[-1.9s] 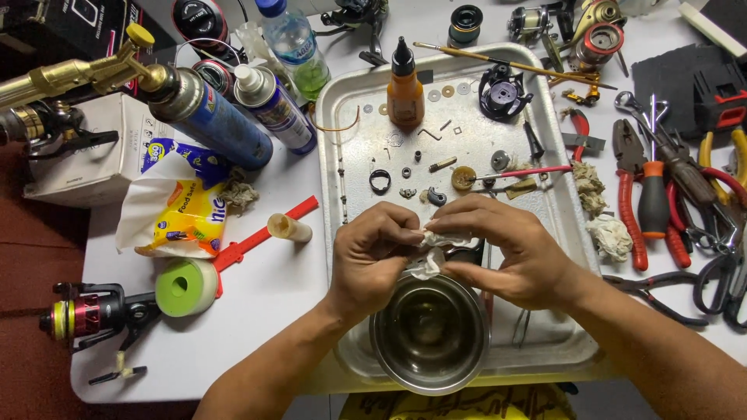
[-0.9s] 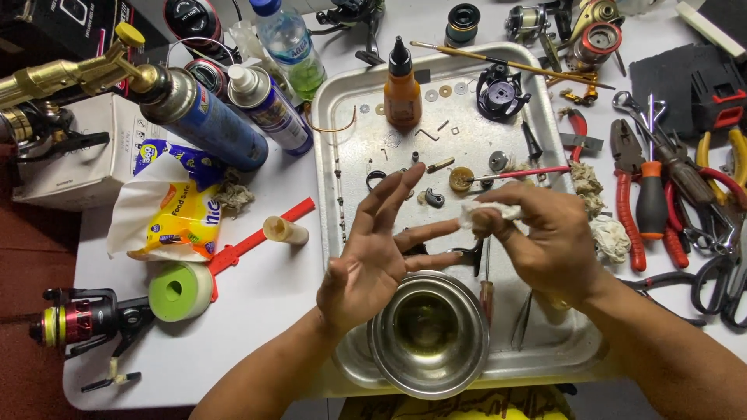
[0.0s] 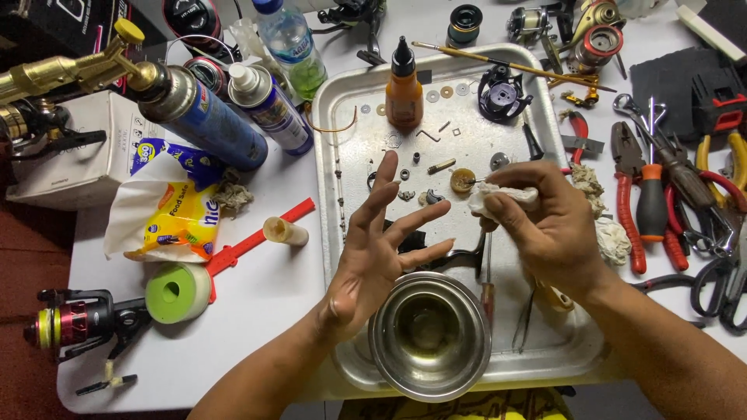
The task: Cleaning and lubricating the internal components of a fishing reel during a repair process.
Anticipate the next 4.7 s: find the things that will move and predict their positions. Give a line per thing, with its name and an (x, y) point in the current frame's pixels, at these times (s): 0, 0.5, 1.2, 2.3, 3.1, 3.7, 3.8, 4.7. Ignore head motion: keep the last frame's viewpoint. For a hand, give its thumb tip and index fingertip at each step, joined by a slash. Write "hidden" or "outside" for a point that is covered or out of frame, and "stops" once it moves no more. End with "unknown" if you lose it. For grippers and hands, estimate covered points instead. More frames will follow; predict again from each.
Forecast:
crumpled white tissue: (493, 201) (465, 235) (432, 292) (442, 275) (440, 257) (445, 259) (448, 258) (530, 232)
left hand: (346, 310)/(392, 190) (330, 273)/(412, 184) (447, 278)/(435, 268) (430, 260)/(436, 272) (435, 266)/(438, 259) (432, 261)/(430, 256) (427, 257)/(428, 256) (385, 222)/(382, 197)
right hand: (491, 204)/(494, 182) (466, 245)/(468, 229) (450, 273)/(438, 267) (451, 259)/(443, 254) (454, 256)/(450, 242) (464, 243)/(457, 232) (463, 247)/(456, 229) (564, 211)/(552, 202)

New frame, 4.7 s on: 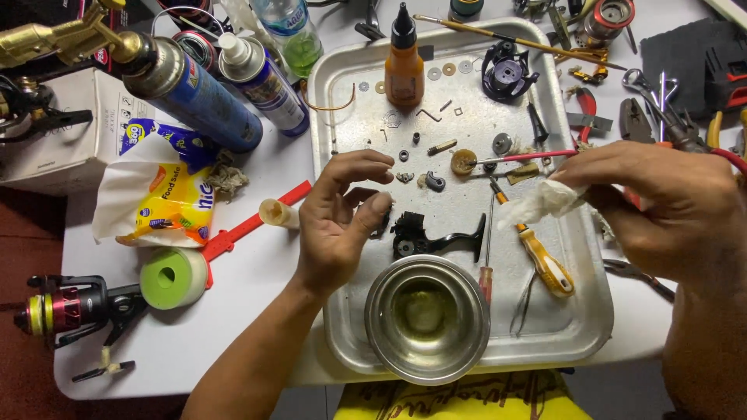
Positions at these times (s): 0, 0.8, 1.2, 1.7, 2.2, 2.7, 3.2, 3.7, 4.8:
crumpled white tissue: (540, 203) hidden hidden hidden (567, 242) stops
black reel side cover: (383, 222) (383, 222) (360, 223) (362, 218) (416, 181) (450, 213) (439, 243) (377, 198) (352, 183)
left hand: (385, 198)/(382, 172) (345, 210)/(346, 191) (308, 262)/(343, 198) (289, 230)/(344, 195) (294, 235)/(337, 193) (404, 208)/(422, 205) (434, 282)/(437, 214) (371, 220)/(380, 177) (321, 179)/(372, 164)
right hand: (572, 186)/(560, 177) (465, 226)/(462, 191) (380, 207)/(364, 204) (384, 216)/(371, 196) (438, 211)/(430, 155) (453, 242)/(462, 185) (444, 273)/(450, 216) (522, 166)/(520, 160) (553, 129)/(553, 117)

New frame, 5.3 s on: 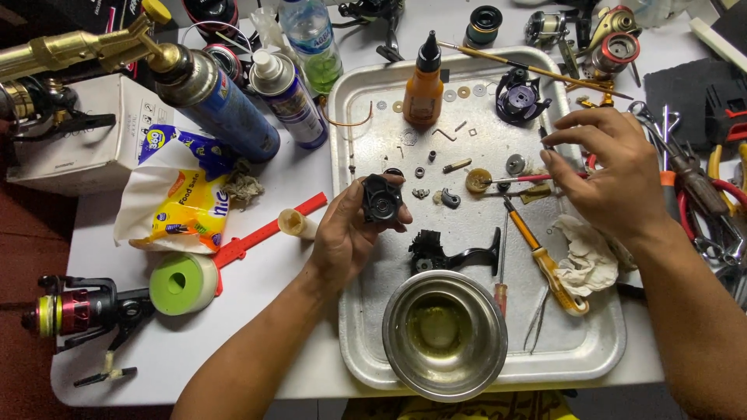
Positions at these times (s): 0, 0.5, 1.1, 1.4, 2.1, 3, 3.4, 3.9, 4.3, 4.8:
black reel side cover: (382, 199) (384, 198) (398, 208) (406, 223) (397, 240) stops
black reel body with stem: (440, 253) (440, 253) (440, 252) (482, 205) (453, 247) stops
yellow and white screwdriver: (547, 265) (547, 265) (547, 265) (547, 265) (547, 265) (547, 265) (547, 265) (547, 265) (547, 264) (578, 266)
left hand: (356, 184)/(399, 181) (374, 198)/(392, 174) (412, 228)/(394, 195) (417, 247)/(410, 200) (404, 268)/(412, 202) (406, 208)/(400, 212) (393, 200)/(386, 206) (305, 248)/(370, 237) (165, 276)/(260, 229) (222, 228)/(301, 217)
right hand: (546, 155)/(553, 142) (512, 182)/(510, 154) (501, 240)/(485, 240) (531, 214)/(530, 193) (505, 244)/(497, 234) (566, 200)/(561, 180) (545, 255)/(533, 234) (492, 198)/(482, 181) (565, 272)/(595, 236) (577, 293)/(609, 293)

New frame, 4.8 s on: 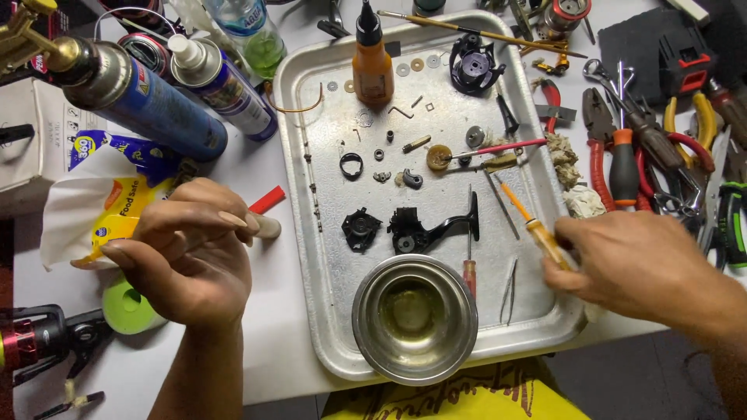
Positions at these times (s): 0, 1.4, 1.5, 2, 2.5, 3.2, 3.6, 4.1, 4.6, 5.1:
yellow and white screwdriver: (540, 236) (514, 246) stops
orange bottle with black nozzle: (372, 68) (372, 68) (372, 68) (372, 68) (372, 68) outside outside outside (352, 6) (352, 6)
left hand: (116, 251)/(224, 224) (296, 201)/(344, 217) (294, 199)/(343, 217) (275, 199)/(327, 193) (258, 200)/(308, 178) (262, 200)/(316, 184) (251, 204)/(312, 182) (295, 277)/(306, 205) (370, 359)/(389, 236) (428, 408)/(480, 298)
right hand: (541, 264)/(571, 260) (509, 266)/(532, 238) (511, 240)/(526, 208) (503, 153)/(514, 128) (490, 155)/(494, 123) (366, 19)/outside outside (343, 16)/outside (398, 114)/(406, 58) (532, 266)/(526, 220)

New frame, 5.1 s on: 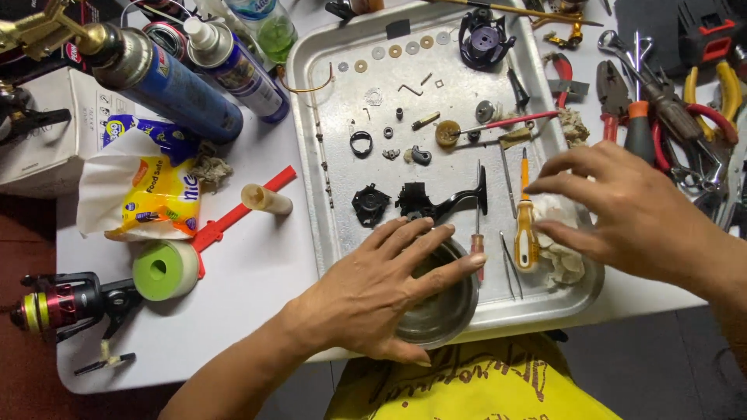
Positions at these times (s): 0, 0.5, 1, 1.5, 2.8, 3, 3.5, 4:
stainless steel bowl: (424, 288) (378, 288) stops
thin metal reel shaft: (508, 181) (508, 181) (500, 158) hidden (393, 177) (390, 175) (383, 166) (383, 154)
left hand: (432, 369)/(482, 261) (395, 370)/(435, 253) (424, 271)/(430, 209) (384, 213)/(382, 185) (348, 195)/(357, 205) (337, 187)/(347, 200) (353, 187)/(356, 190) (361, 188)/(364, 189)
right hand: (539, 236)/(534, 191) (559, 252)/(546, 226) (501, 173)/(525, 175) (498, 187)/(502, 171) (427, 181)/(426, 165) (399, 186)/(405, 176) (410, 162)/(403, 153) (414, 132)/(404, 120)

